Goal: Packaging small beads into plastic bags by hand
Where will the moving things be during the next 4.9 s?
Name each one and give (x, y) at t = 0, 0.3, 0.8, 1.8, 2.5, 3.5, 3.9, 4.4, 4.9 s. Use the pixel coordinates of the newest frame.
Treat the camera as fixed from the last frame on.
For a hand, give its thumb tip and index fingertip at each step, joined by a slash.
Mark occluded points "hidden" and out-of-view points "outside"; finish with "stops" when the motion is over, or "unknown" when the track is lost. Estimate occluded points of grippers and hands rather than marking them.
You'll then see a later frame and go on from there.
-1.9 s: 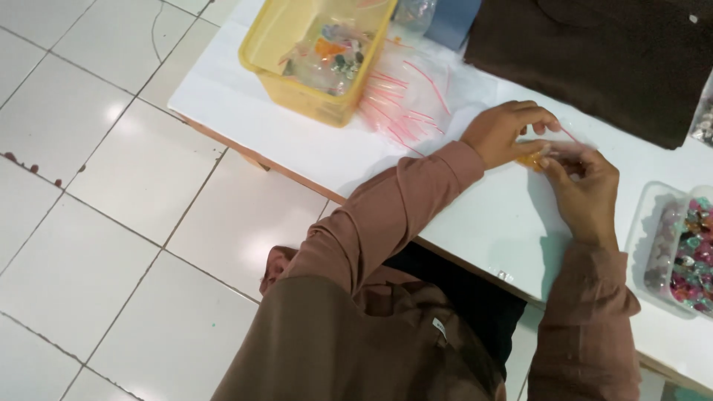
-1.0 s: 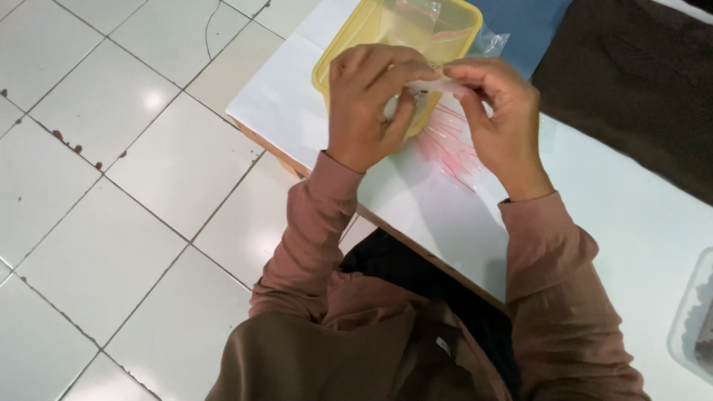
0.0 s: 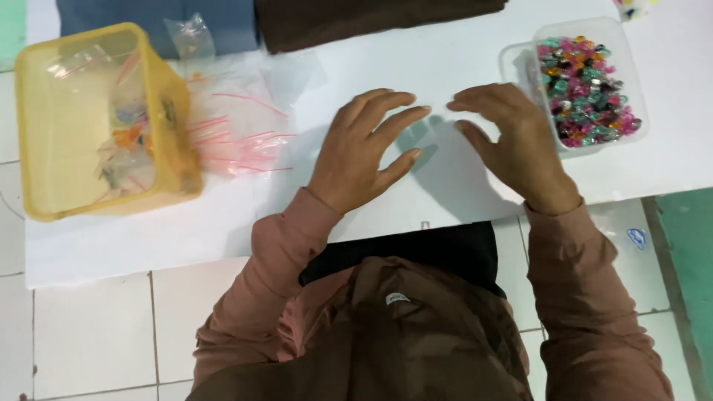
left hand: (419, 146)/(423, 110) (543, 147)/(568, 116) (564, 148)/(577, 136) (559, 152)/(579, 138) (559, 152)/(581, 136) (584, 75)/(616, 67) (593, 85)/(602, 75) (399, 84)/(408, 75) (398, 80)/(408, 56)
right hand: (456, 124)/(449, 103) (613, 128)/(604, 114) (630, 50)/(598, 42) (625, 54)/(612, 47) (614, 70)/(604, 50) (650, 48)/(635, 44) (630, 80)/(619, 77) (448, 113)/(441, 112) (486, 93)/(484, 83)

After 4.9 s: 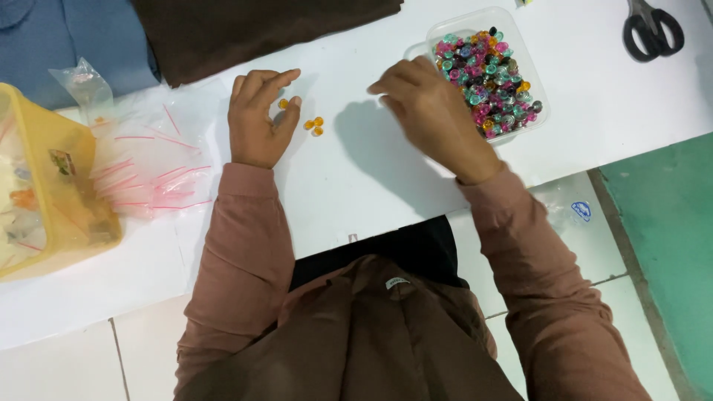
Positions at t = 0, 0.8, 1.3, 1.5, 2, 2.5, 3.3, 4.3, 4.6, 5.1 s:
left hand: (293, 97)/(296, 73) (479, 96)/(496, 92) (468, 100)/(490, 97) (480, 97)/(498, 87) (492, 68)/(513, 49) (474, 94)/(483, 99) (435, 88)/(447, 59) (457, 84)/(474, 95) (452, 89)/(466, 106) (473, 91)/(485, 99)
right hand: (381, 99)/(375, 90) (522, 42)/(499, 29) (494, 52)/(476, 43) (499, 56)/(488, 50) (511, 59)/(508, 41) (525, 62)/(511, 54) (494, 74)/(484, 64) (512, 77)/(484, 57) (517, 70)/(499, 49) (532, 84)/(508, 83)

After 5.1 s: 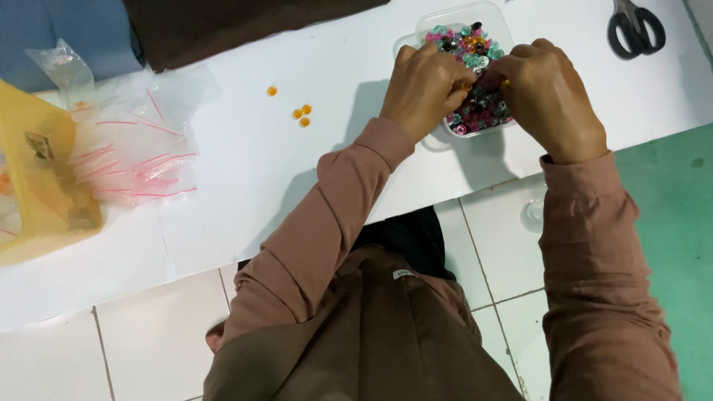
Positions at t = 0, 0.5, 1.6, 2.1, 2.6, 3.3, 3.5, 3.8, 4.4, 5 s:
handful of orange beads: (303, 115) (303, 115) (281, 102) (280, 101) (281, 100) (284, 98) (281, 98) (270, 104) (269, 105) (275, 107)
left hand: (458, 85)/(469, 93) (301, 92)/(299, 83) (306, 144)/(272, 71) (285, 123)/(261, 71) (279, 118)/(263, 77) (266, 109)/(263, 81) (265, 109)/(264, 81) (270, 112)/(264, 79) (271, 114)/(270, 85) (275, 110)/(279, 102)
right hand: (515, 78)/(491, 78) (384, 99)/(370, 89) (278, 101)/(264, 75) (300, 118)/(278, 84) (299, 107)/(285, 90) (307, 94)/(292, 85) (297, 100)/(279, 82) (293, 104)/(270, 91) (289, 104)/(272, 92) (291, 94)/(279, 90)

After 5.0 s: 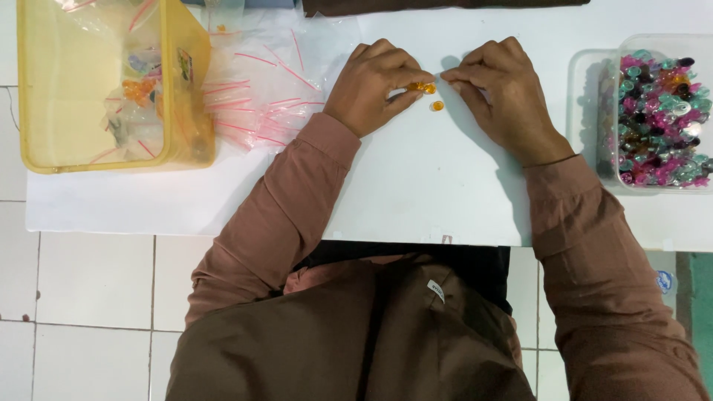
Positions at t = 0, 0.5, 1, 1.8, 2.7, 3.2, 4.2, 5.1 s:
handful of orange beads: (427, 88) (431, 87) (432, 88) (433, 89) (447, 84) (446, 85) (447, 86) (439, 87)
left hand: (422, 91)/(433, 84) (421, 92)/(431, 86) (419, 92)/(437, 66) stops
right hand: (452, 79)/(443, 71) (458, 74)/(449, 65) (428, 113)/(435, 95) (438, 100)/(444, 71) (459, 95)/(451, 68) (455, 99)/(455, 67) (463, 91)/(466, 77) (456, 93)/(447, 72)

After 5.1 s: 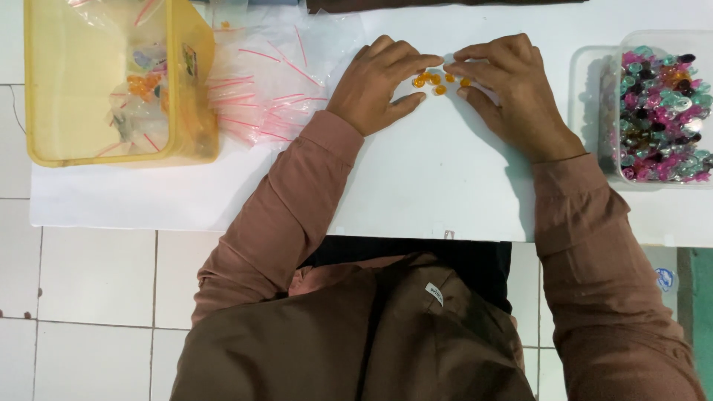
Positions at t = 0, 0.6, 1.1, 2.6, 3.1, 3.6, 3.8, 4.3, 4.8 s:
small clear zip bag with red seal: hidden hidden hidden (303, 96) (445, 10) (440, 23) (435, 32) (418, 44) (417, 53)
left hand: (422, 95)/(439, 61) (423, 95)/(440, 61) (422, 93)/(440, 59) (281, 94)/(267, 49) (443, 23)/(441, 2) (424, 29)/(426, 25) (430, 35)/(428, 32) (425, 73)/(422, 22) (433, 69)/(440, 16)
right hand: (457, 89)/(449, 68) (447, 100)/(439, 80) (446, 95)/(436, 83) (330, 86)/(325, 88) (469, 18)/(462, 15) (453, 29)/(458, 10) (445, 36)/(443, 23) (426, 64)/(428, 63) (430, 60)/(427, 55)

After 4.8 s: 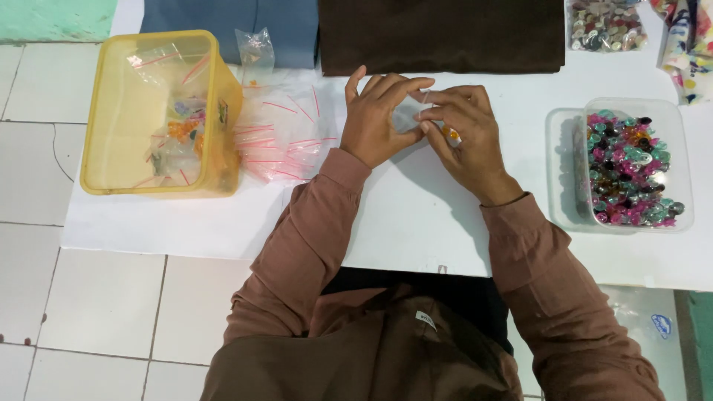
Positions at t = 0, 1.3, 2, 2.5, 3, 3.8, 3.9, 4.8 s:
small clear zip bag with red seal: (412, 111) (407, 105) (379, 71) (395, 91) (402, 96) (419, 123) (419, 123) (400, 95)
handful of orange beads: (451, 134) (451, 134) (431, 133) hidden hidden hidden (430, 121) hidden
left hand: (426, 124)/(431, 84) (431, 119)/(427, 85) (401, 79)/(385, 50) (416, 99)/(407, 68) (423, 107)/(416, 77) (443, 133)/(440, 105) (442, 133)/(437, 106) (425, 105)/(414, 74)
right hand: (422, 118)/(420, 114) (411, 134)/(409, 106) (415, 137)/(419, 113) (417, 142)/(402, 138) (433, 137)/(426, 133) (442, 116)/(433, 114) (445, 116)/(433, 115) (427, 149)/(452, 101)

